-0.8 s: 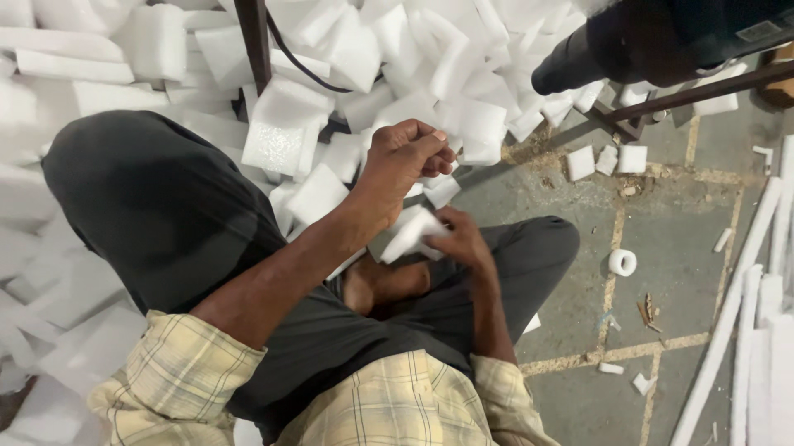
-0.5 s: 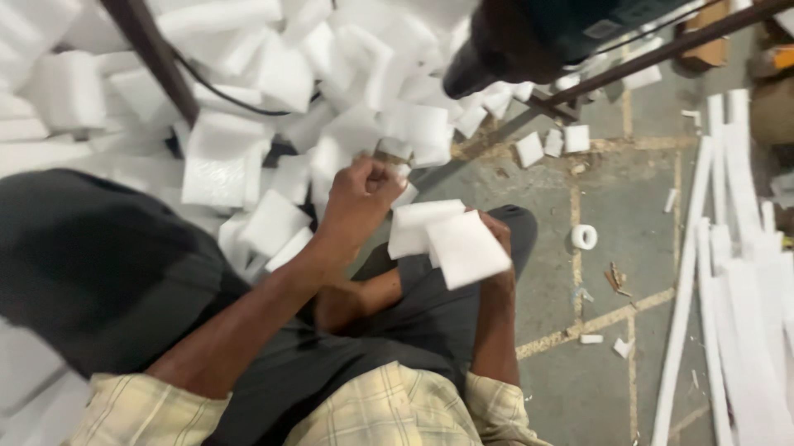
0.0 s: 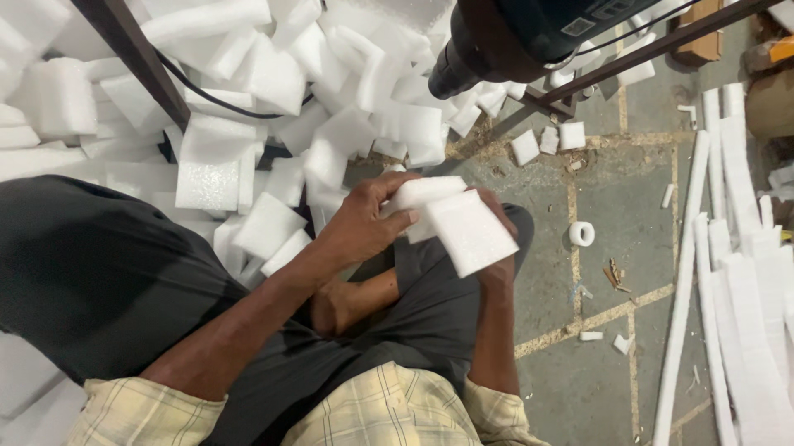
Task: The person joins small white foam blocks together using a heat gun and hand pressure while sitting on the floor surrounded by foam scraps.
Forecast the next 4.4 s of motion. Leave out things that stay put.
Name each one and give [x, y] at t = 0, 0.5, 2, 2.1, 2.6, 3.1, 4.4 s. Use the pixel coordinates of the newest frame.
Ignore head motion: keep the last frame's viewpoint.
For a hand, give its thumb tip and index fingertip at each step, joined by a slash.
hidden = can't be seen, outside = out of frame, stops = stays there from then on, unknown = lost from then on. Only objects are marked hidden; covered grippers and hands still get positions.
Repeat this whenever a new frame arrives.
white foam block: [422, 202] [415, 191] [420, 208] [419, 207] [404, 207] [413, 176] [365, 153]
white foam block: [471, 232] [473, 242] [453, 222] [452, 221] [437, 217] [448, 189] [406, 153]
left hand: [419, 216]/[427, 183] [401, 205]/[404, 177] [415, 211]/[425, 172] [415, 211]/[426, 172] [398, 199]/[408, 167] [363, 161]/[407, 124] [349, 177]/[351, 109]
right hand: [454, 212]/[469, 183] [480, 241]/[484, 218] [458, 234]/[485, 190] [456, 234]/[484, 189] [437, 228]/[466, 183] [453, 205]/[482, 147] [402, 168]/[459, 95]

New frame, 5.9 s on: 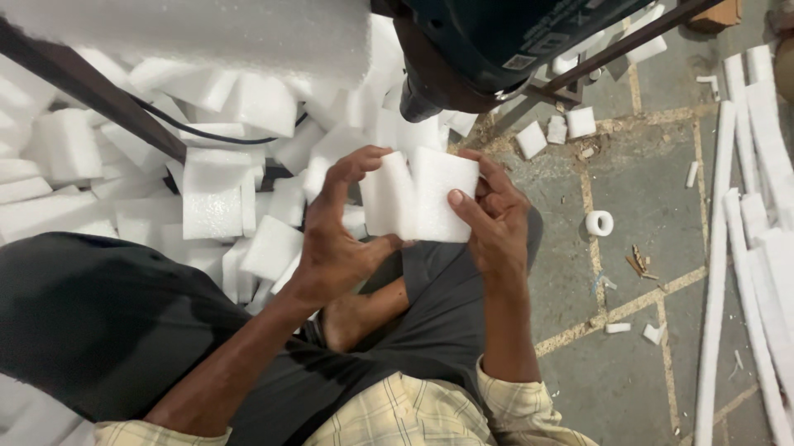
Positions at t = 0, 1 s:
white foam block: [388, 198] [370, 174]
white foam block: [443, 196] [426, 169]
left hand: [412, 241]/[380, 161] [399, 224]/[381, 125]
right hand: [452, 194]/[464, 152] [434, 159]/[442, 120]

